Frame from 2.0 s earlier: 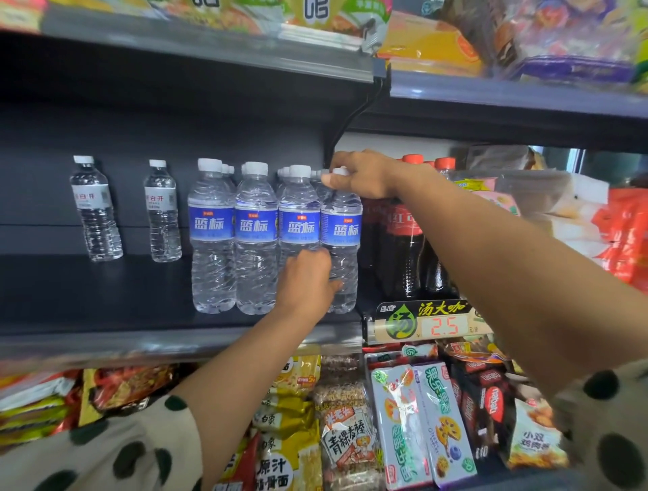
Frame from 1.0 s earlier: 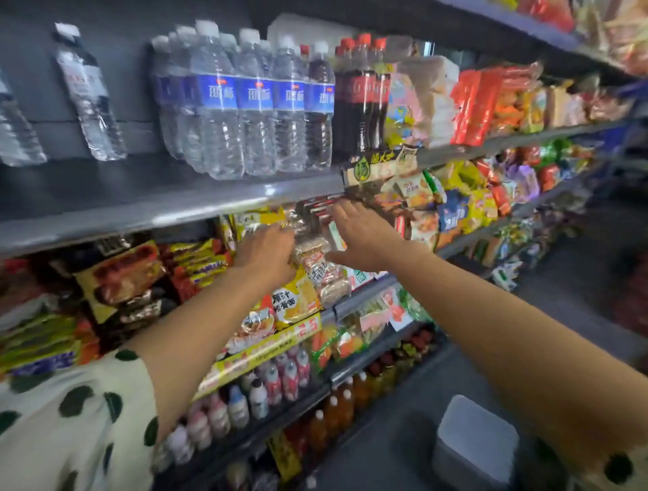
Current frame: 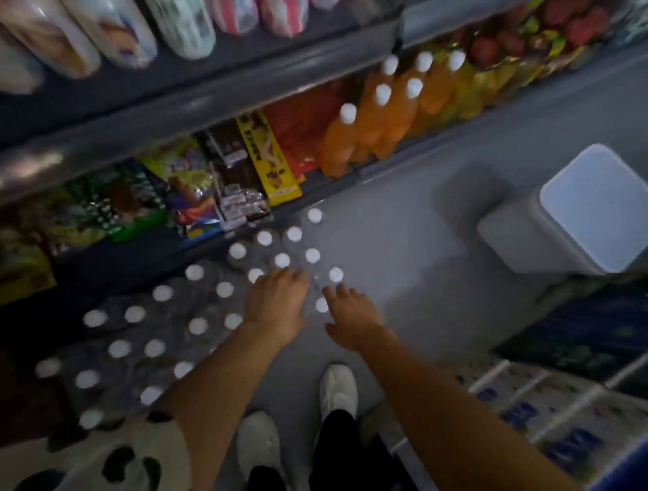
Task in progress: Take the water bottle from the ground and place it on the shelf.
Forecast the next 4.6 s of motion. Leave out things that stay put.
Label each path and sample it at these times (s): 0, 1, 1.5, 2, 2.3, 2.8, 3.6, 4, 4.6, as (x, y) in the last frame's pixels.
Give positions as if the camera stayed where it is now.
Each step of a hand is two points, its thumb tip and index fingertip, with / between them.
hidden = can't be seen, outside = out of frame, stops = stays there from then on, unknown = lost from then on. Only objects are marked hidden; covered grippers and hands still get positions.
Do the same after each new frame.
clear water bottle with white label: (320, 307) (416, 130) hidden hidden hidden hidden hidden hidden hidden
left hand: (300, 305)/(301, 277) (352, 311)/(345, 154) unknown
right hand: (326, 322)/(327, 286) (428, 73)/outside unknown

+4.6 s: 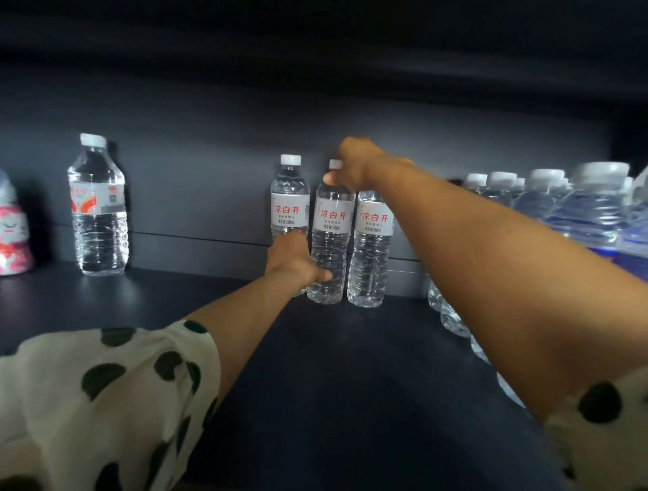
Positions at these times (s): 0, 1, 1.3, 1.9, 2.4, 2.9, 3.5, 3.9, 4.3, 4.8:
left hand: (333, 277)/(313, 264) (343, 364)/(333, 326) unknown
right hand: (324, 176)/(338, 165) (442, 285)/(438, 257) unknown

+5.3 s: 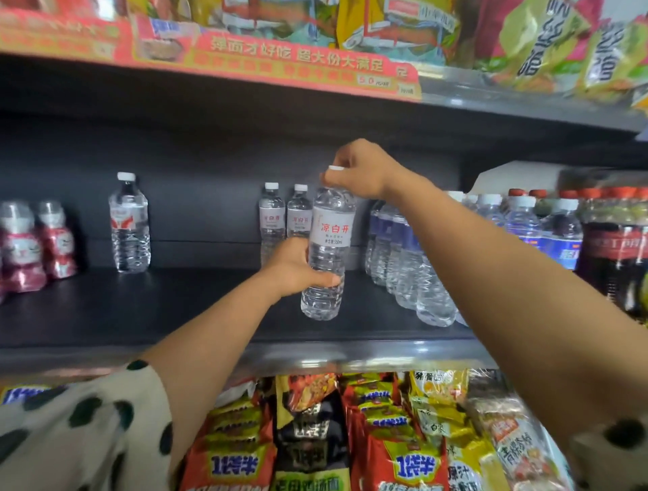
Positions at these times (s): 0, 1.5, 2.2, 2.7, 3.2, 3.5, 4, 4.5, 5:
left hand: (338, 286)/(334, 264) (342, 266)/(328, 258) (340, 270)/(325, 253) outside/(365, 461) outside outside outside outside outside
right hand: (322, 177)/(343, 182) (319, 194)/(331, 189) (365, 234)/(366, 214) (415, 490)/(414, 416) outside outside outside outside outside

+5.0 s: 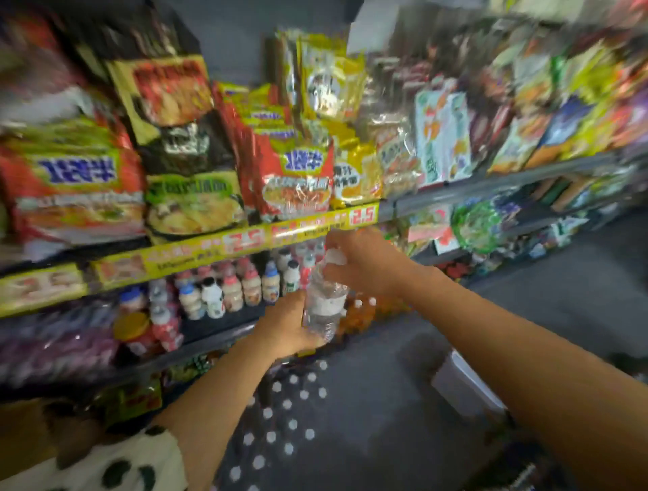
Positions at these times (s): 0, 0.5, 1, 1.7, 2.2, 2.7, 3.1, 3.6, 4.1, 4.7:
clear water bottle with white label: (326, 299) (214, 92) outside outside outside outside outside outside stops
left hand: (332, 338)/(326, 298) (233, 196)/(240, 122) outside outside outside outside outside outside (274, 219)/(255, 188) (320, 369)/(317, 357)
right hand: (320, 265)/(328, 252) outside unknown

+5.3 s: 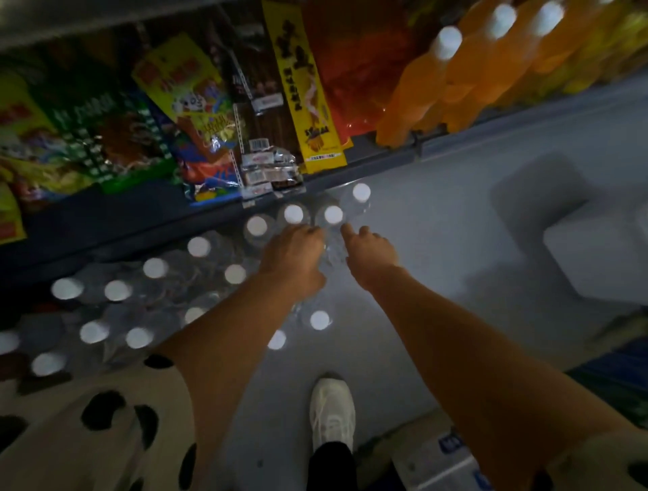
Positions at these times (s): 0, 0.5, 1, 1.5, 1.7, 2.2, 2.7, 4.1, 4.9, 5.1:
clear water bottle with white label: (346, 258) (483, 206) hidden hidden hidden hidden hidden hidden hidden hidden
left hand: (318, 273)/(316, 242) (372, 309)/(360, 198) unknown
right hand: (352, 258)/(347, 225) (472, 165)/(474, 83) unknown

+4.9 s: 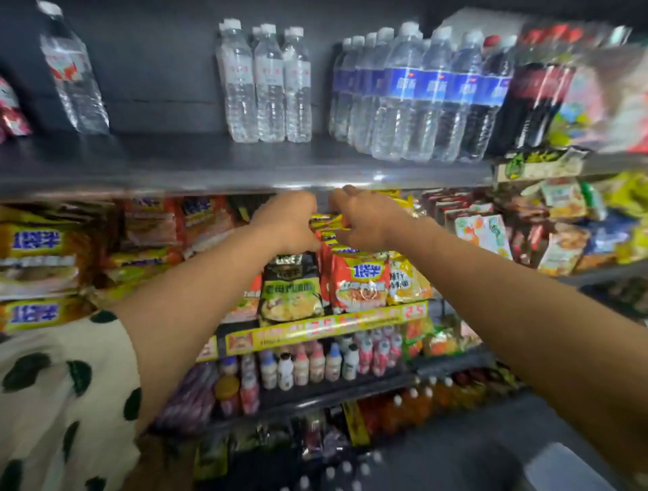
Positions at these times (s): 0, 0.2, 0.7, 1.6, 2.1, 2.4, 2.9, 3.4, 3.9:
clear water bottle with white label: hidden (349, 490) (349, 490) outside (371, 404) (357, 333) (255, 116) (247, 63) (247, 82)
left hand: (321, 245)/(313, 224) (336, 330)/(328, 303) (350, 468)/(347, 454) outside/(340, 482) (363, 437)/(358, 407) (363, 374)/(360, 330) (287, 198)/(282, 164) (263, 116)/(259, 96) (261, 120)/(255, 112)
right hand: (335, 232)/(334, 202) (353, 320)/(350, 286) (368, 462)/(367, 437) (361, 489)/(355, 472) (370, 392)/(371, 375) (350, 282)/(376, 278) outside outside (229, 15)/(236, 14)

